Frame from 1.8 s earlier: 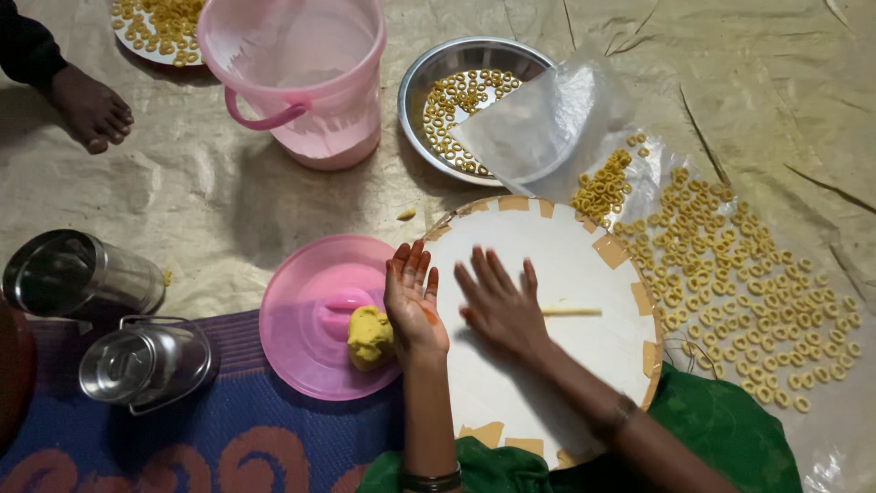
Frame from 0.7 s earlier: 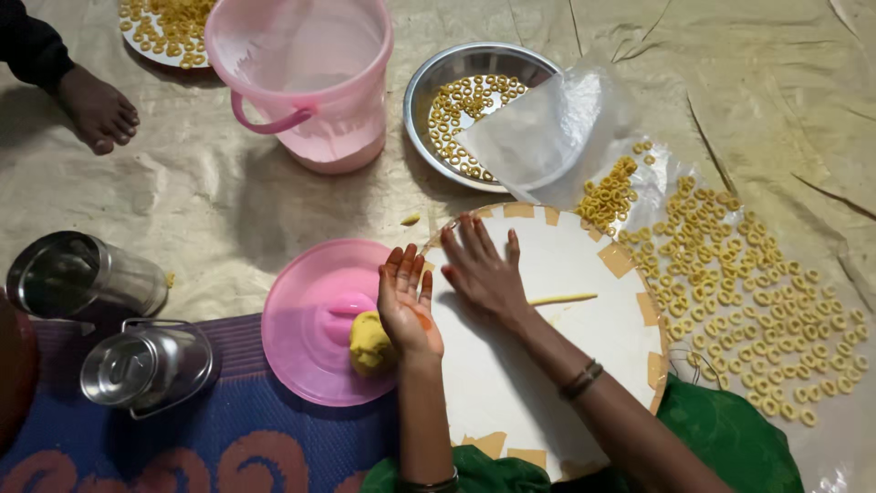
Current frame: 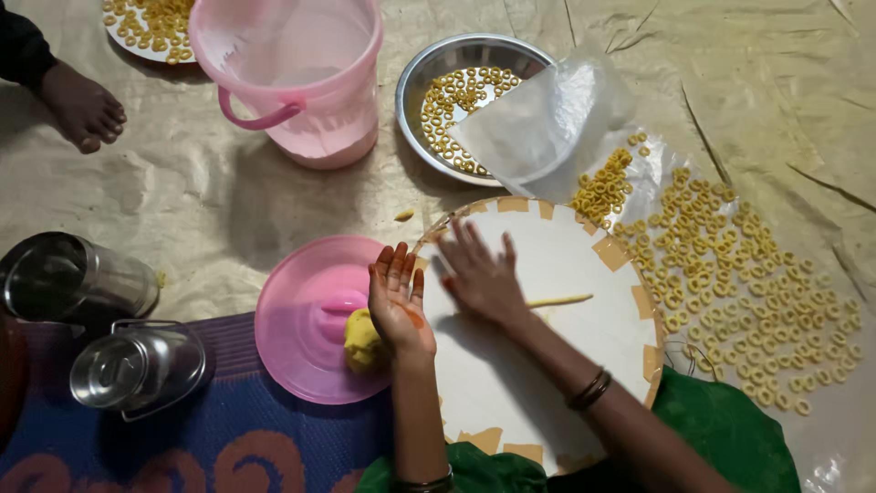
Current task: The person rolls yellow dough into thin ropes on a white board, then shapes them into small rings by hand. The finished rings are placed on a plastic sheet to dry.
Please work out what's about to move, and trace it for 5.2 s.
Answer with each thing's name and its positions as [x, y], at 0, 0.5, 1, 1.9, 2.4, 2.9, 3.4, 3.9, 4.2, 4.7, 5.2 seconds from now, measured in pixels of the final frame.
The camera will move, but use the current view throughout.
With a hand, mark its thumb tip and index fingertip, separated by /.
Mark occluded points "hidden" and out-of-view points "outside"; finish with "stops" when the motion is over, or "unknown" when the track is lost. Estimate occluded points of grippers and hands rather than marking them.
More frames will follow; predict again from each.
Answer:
thin yellow dough rope: [528, 304] [530, 341] [523, 313] [537, 339] [529, 294] [534, 305] [546, 315] [530, 289] [542, 335] [530, 305] [527, 300]
right hand: [444, 275]/[444, 233] [498, 342]/[495, 296] [488, 283]/[485, 242] [543, 330]/[539, 286] [528, 253]/[527, 217] [540, 274]/[543, 232] [467, 328]/[469, 280] [448, 266]/[454, 222] [460, 362]/[457, 312] [439, 301]/[435, 257] [439, 289]/[438, 246]

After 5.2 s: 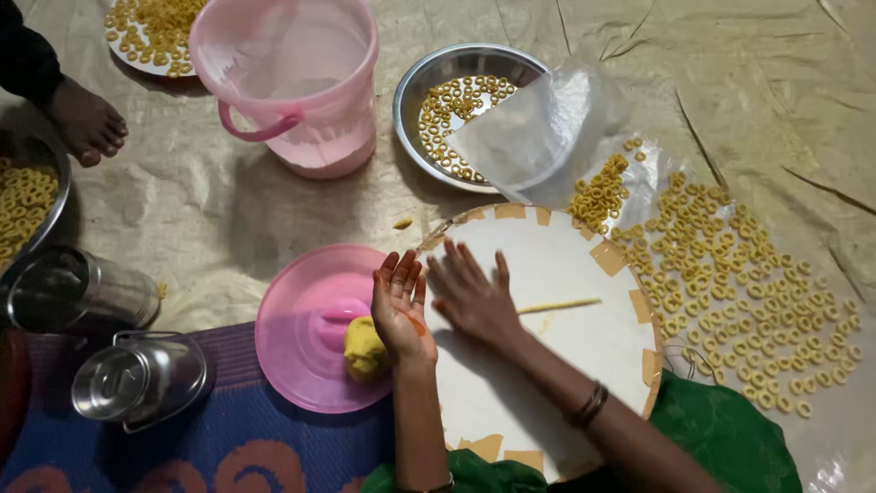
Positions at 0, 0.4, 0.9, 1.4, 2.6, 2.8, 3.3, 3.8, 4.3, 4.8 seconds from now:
thin yellow dough rope: [527, 310] [530, 319] [523, 298] [532, 328] [534, 307] [534, 323] [532, 313] [529, 304] [530, 308] [541, 327]
right hand: [439, 300]/[437, 256] [512, 284]/[513, 246] [504, 244]/[511, 202] [521, 301]/[520, 257] [550, 260]/[552, 224] [517, 288]/[518, 248] [462, 288]/[462, 247] [457, 263]/[460, 222] [459, 276]/[461, 235] [446, 330]/[442, 286]

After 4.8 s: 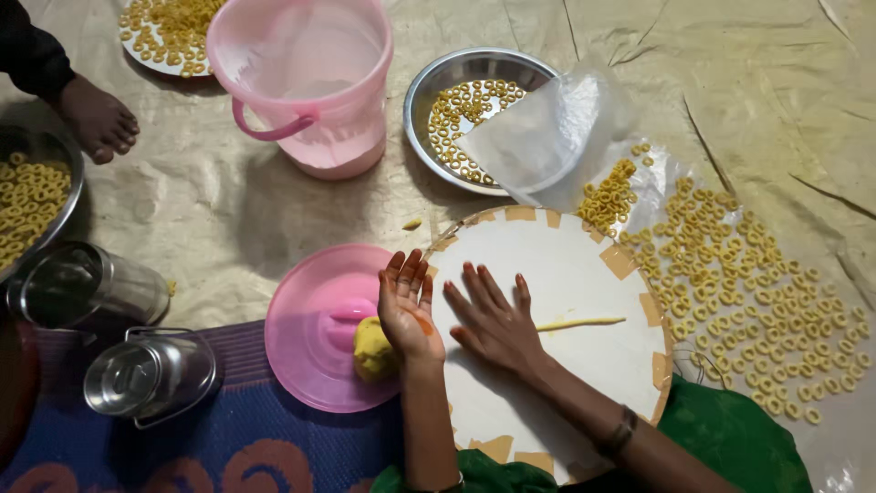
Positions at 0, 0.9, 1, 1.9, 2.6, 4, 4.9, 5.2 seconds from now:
thin yellow dough rope: [547, 327] [557, 311] [567, 308] [582, 295] [584, 292] [576, 295] stops
small yellow dough ring: hidden hidden hidden hidden hidden [517, 281] [479, 272] [482, 284]
left hand: [382, 276]/[402, 254] [479, 279]/[487, 271] [504, 293]/[510, 289] [534, 295]/[543, 294] [544, 286]/[545, 278] [518, 285]/[517, 285] [474, 292]/[477, 276] [479, 292]/[476, 289]
right hand: [453, 329]/[450, 286] [517, 320]/[515, 310] [541, 312]/[533, 302] [556, 307]/[544, 295] [552, 306]/[541, 305] [562, 296]/[549, 296] [555, 302]/[542, 304] [556, 301]/[543, 301]

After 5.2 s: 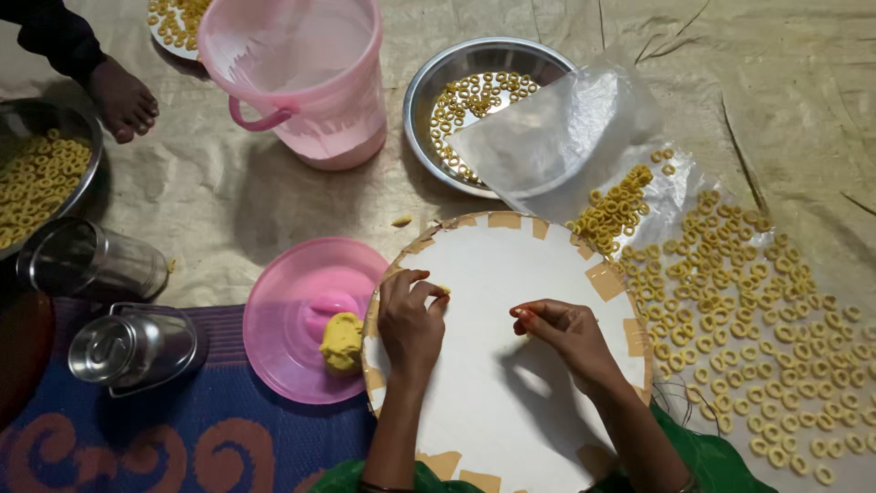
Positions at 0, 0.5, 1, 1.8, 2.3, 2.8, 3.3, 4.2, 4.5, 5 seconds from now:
thin yellow dough rope: [543, 319] [551, 315] [551, 316] [547, 322] [557, 316] [554, 316] [553, 316] [527, 318] [524, 326] [529, 335]
left hand: [442, 298]/[438, 295] [432, 297]/[423, 294] [437, 298]/[431, 293] [481, 301]/[485, 284] [497, 312]/[502, 305] [494, 305]/[498, 292] [506, 314]/[505, 320] [513, 318]/[519, 302] [503, 324]/[515, 310] [500, 317]/[501, 306]
right hand: [524, 317]/[514, 315] [526, 315]/[512, 308] [521, 319]/[508, 308] [516, 326]/[517, 288] [520, 329]/[519, 306] [531, 320]/[526, 309] [527, 319]/[519, 295] [520, 329]/[506, 326] [522, 332]/[510, 335] [525, 323]/[520, 318]

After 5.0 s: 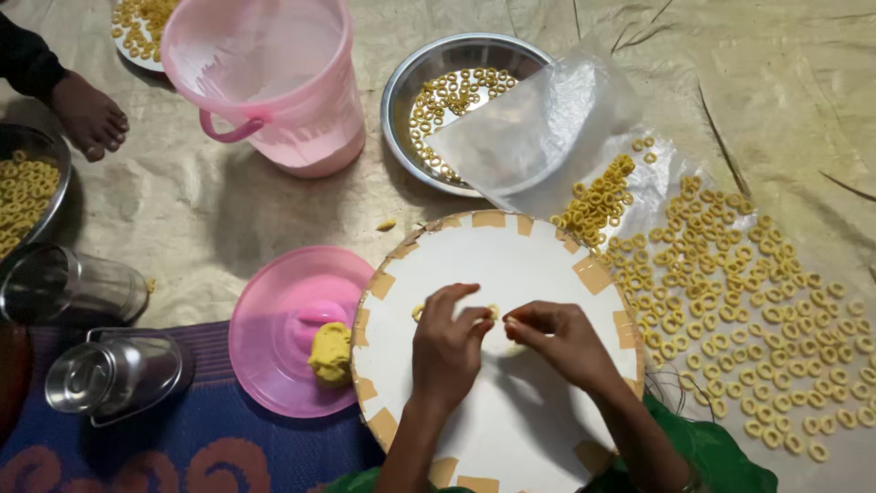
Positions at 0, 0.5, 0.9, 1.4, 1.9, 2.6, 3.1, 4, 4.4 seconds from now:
thin yellow dough rope: [516, 340] [520, 338] [520, 338] [518, 341] [517, 339] [522, 331] [503, 314] [499, 309] [513, 330]
small yellow dough ring: [490, 314] [465, 300] [437, 285] [414, 288] stops
left hand: [484, 325]/[484, 314] [454, 298]/[471, 290] [444, 292]/[441, 287] [418, 296]/[411, 289] [419, 302]/[396, 264] [499, 330]/[502, 313] [484, 319]/[487, 306] [487, 315]/[494, 310] [501, 328]/[505, 309]
right hand: [511, 329]/[506, 323] [514, 322]/[507, 321] [514, 323]/[508, 323] [512, 327]/[505, 326] [511, 327]/[505, 326] [511, 336]/[513, 300] [515, 322]/[517, 309] [508, 332]/[499, 326] [513, 334]/[499, 339]

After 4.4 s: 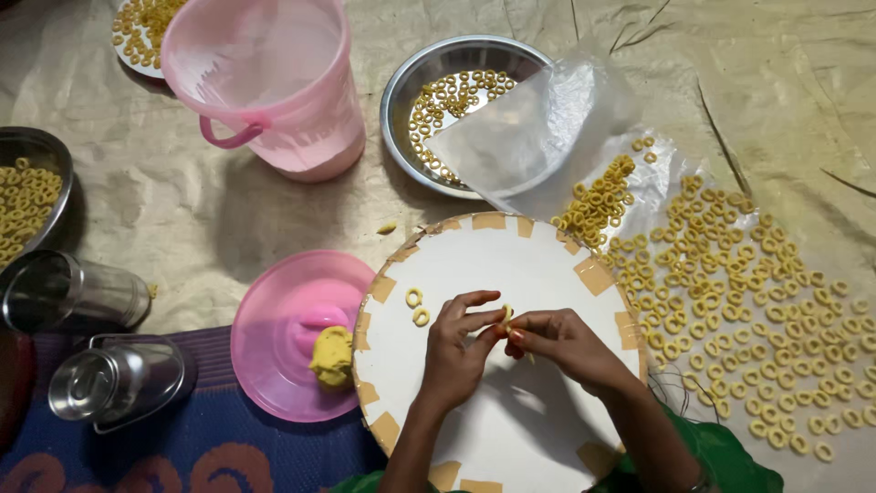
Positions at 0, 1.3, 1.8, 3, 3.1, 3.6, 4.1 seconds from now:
small yellow dough ring: [505, 315] [464, 298] [454, 293] [447, 293] [444, 289] [454, 298] [455, 300]
left hand: [503, 328]/[506, 309] [463, 307]/[471, 297] [458, 312]/[457, 292] [427, 302]/[448, 288] [428, 300]/[445, 287] [457, 309]/[454, 300] [455, 309]/[452, 304]
right hand: [514, 334]/[501, 339] [519, 323]/[510, 324] stops

